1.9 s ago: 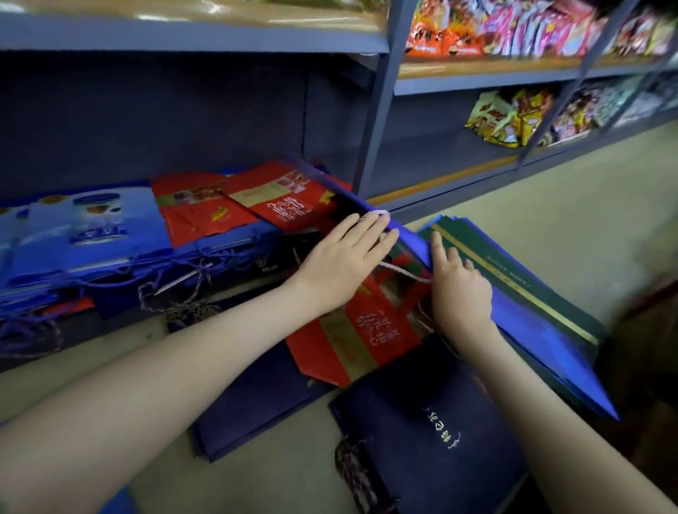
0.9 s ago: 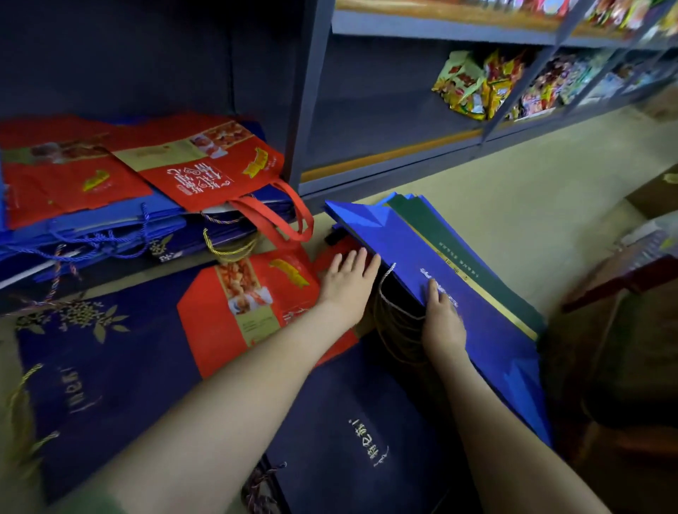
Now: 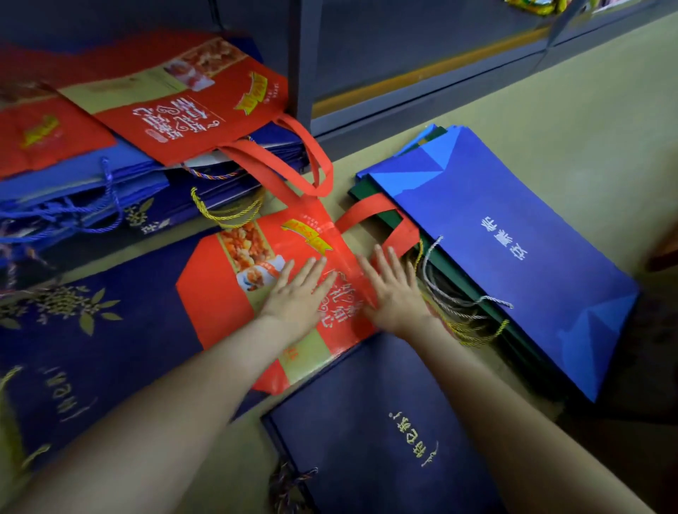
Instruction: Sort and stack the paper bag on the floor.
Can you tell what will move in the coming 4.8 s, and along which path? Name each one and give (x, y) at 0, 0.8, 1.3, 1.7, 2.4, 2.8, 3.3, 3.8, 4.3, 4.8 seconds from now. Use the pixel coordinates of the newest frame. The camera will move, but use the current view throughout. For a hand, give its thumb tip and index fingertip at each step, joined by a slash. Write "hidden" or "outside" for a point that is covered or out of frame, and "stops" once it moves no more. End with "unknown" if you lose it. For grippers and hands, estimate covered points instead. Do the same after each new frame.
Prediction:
red congee tote bag: (275, 297) (187, 330) (62, 428) outside outside outside outside outside stops
left hand: (323, 305)/(334, 263) (196, 407)/(179, 346) outside/(54, 473) outside outside outside outside outside outside (70, 294)/(29, 217)
right hand: (363, 301)/(365, 248) (286, 324)/(293, 298) (202, 391)/(212, 385) outside outside outside outside outside (151, 236)/(97, 170) (180, 159)/(171, 127)

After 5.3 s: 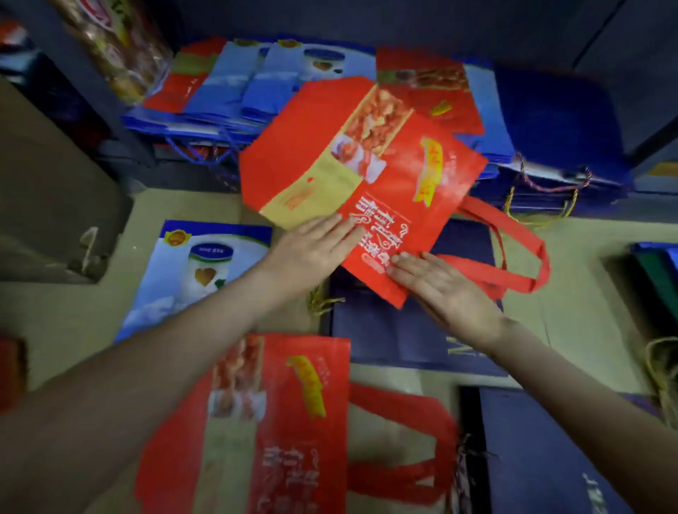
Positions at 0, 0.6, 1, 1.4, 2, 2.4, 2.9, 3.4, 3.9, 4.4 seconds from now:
red congee tote bag: (254, 429) (254, 429) (254, 429) (223, 505) (174, 383) (270, 354) (275, 348) (368, 335) (580, 290) (564, 276)
red congee tote bag: (360, 180) (243, 437) (238, 436) (234, 464) (209, 329) (285, 326) (290, 329) (373, 303) (560, 270) (567, 273)
left hand: (335, 239)/(349, 229) (222, 423)/(237, 377) (236, 377)/(230, 306) (231, 384)/(244, 337) (220, 322)/(149, 265) (248, 365)/(204, 321) (246, 380)/(231, 323) (310, 331)/(275, 275) (470, 309)/(471, 252) (502, 318)/(506, 275)
right hand: (413, 288)/(392, 264) (350, 496)/(288, 457) (301, 351)/(301, 298) (293, 372)/(296, 340) (309, 317)/(305, 311) (334, 337)/(369, 299) (343, 373)/(374, 301) (456, 337)/(479, 275) (517, 363)/(594, 276) (539, 367)/(509, 319)

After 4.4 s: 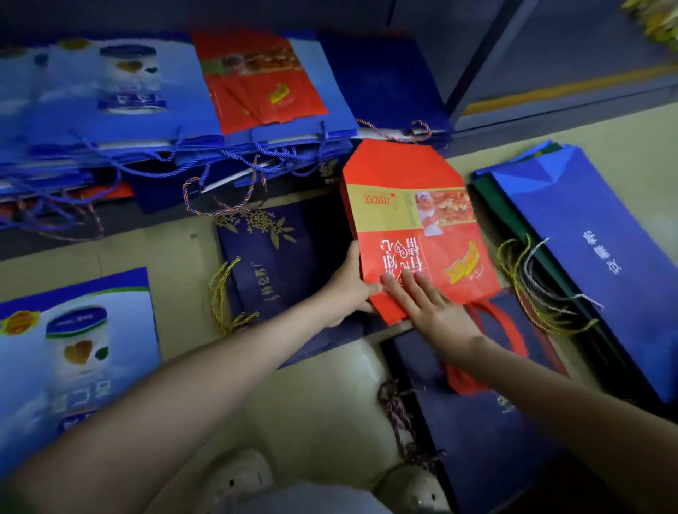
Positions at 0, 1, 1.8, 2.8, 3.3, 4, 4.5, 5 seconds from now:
red congee tote bag: (418, 228) (429, 305) stops
red congee tote bag: (257, 81) (257, 81) (254, 77) (438, 207) (438, 252) (397, 247) stops
red congee tote bag: hidden hidden hidden (261, 87) (261, 87) (261, 87) (262, 85) (372, 153)
left hand: (386, 281)/(378, 242) (245, 171)/(223, 110) (229, 150)/(188, 110) (369, 271)/(374, 259) (389, 295)/(400, 284) (236, 154)/(221, 118) (192, 162)/(198, 111) (295, 210)/(326, 178)
right hand: (425, 308)/(393, 276) (350, 181)/(334, 135) (310, 141)/(291, 126) (480, 264)/(449, 231) (439, 312)/(420, 278) (290, 129)/(298, 90) (295, 132)/(274, 99) (422, 220)/(414, 202)

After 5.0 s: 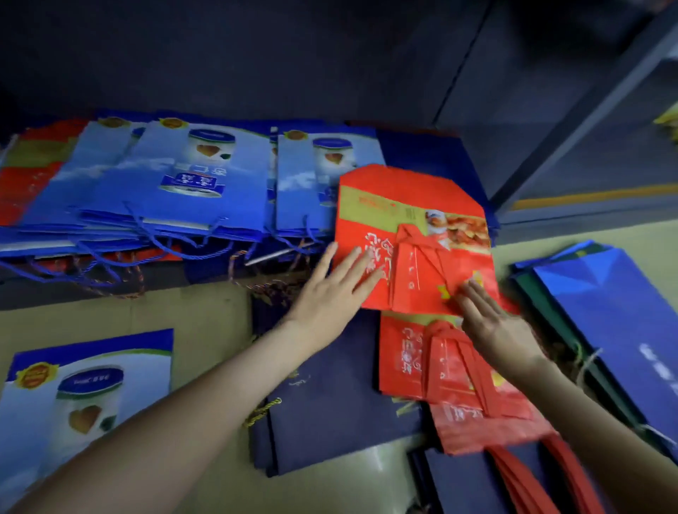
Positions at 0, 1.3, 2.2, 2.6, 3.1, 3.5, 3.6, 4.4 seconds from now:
red congee tote bag: (415, 242) (491, 356) (440, 336) stops
bunch of light blue almond drink bags: (185, 175) (185, 175) (195, 180) (151, 221) (46, 428) (17, 496) (20, 498) outside
light blue almond drink bag: (79, 170) (79, 170) (79, 170) (79, 170) (69, 242) (55, 280) (55, 280) (48, 225)
left hand: (337, 297)/(372, 267) (435, 426)/(442, 378) (172, 233)/(182, 203) (120, 317)/(119, 301) outside outside outside (114, 416)/(39, 364)
right hand: (468, 320)/(459, 298) (442, 421)/(446, 379) (249, 258)/(240, 205) (236, 295)/(197, 251) outside outside (141, 500)/(114, 452) (171, 260)/(151, 257)

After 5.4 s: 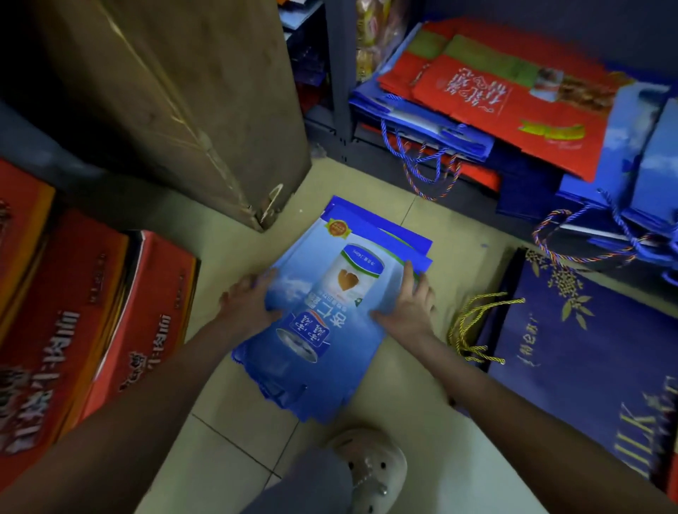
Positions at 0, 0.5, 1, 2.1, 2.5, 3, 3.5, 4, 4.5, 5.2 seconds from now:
light blue almond drink bag: (328, 313) (331, 308) (340, 285) (374, 278) stops
red congee tote bag: (519, 98) (519, 98) (519, 98) (519, 98) (518, 93) (594, 140) outside outside outside outside
left hand: (285, 309)/(273, 264) (306, 322)/(292, 261) (304, 282)/(285, 237) (490, 227)/(524, 173) (528, 159)/(553, 128) (576, 201)/(594, 179) outside outside outside (616, 226)/(656, 196)
right hand: (371, 309)/(410, 262) (368, 355)/(356, 299) (387, 339)/(371, 287) (640, 235)/(667, 184) (597, 240)/(611, 207) (628, 226)/(657, 155) outside outside outside outside

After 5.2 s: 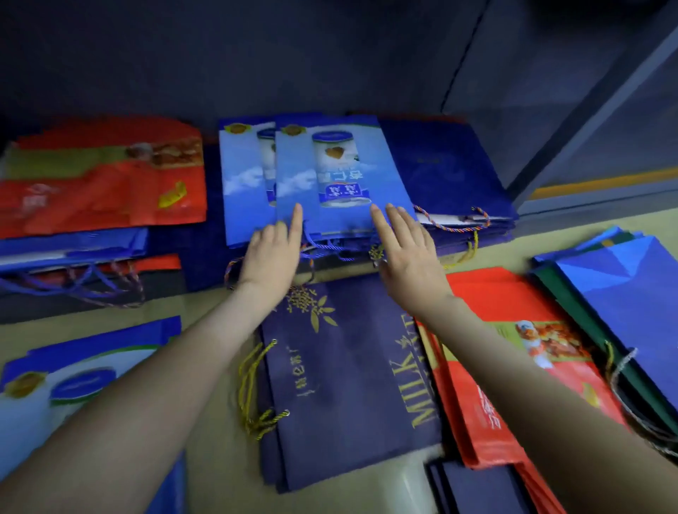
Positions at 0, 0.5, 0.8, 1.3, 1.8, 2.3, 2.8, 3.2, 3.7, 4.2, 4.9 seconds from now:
bunch of light blue almond drink bags: (339, 175) (297, 199) (311, 162) (290, 251) (257, 328) (176, 450) outside (35, 501) (36, 473) stops
light blue almond drink bag: (249, 180) (249, 180) (268, 204) (279, 255) (267, 328) (196, 439) (75, 510) (62, 490) hidden hidden hidden
red congee tote bag: (106, 175) (106, 175) (106, 175) (106, 175) (106, 175) (106, 175) (106, 175) (106, 175) (106, 175) (105, 230) (274, 313)
left hand: (281, 247)/(290, 211) (249, 301)/(249, 229) (215, 244)/(201, 237) (244, 323)/(221, 265) (233, 436)/(184, 355) (138, 502)/(57, 427) outside outside (130, 238)/(100, 191) (141, 308)/(130, 289) (257, 380)/(265, 361)
right hand: (392, 264)/(380, 213) (363, 261)/(330, 219) (364, 240)/(345, 192) (335, 334)/(291, 278) (322, 345)/(367, 299) (244, 429)/(263, 359) (138, 509)/(163, 418) (115, 475)/(135, 403) (200, 295)/(177, 237) (183, 299)/(179, 229) (362, 394)/(320, 311)

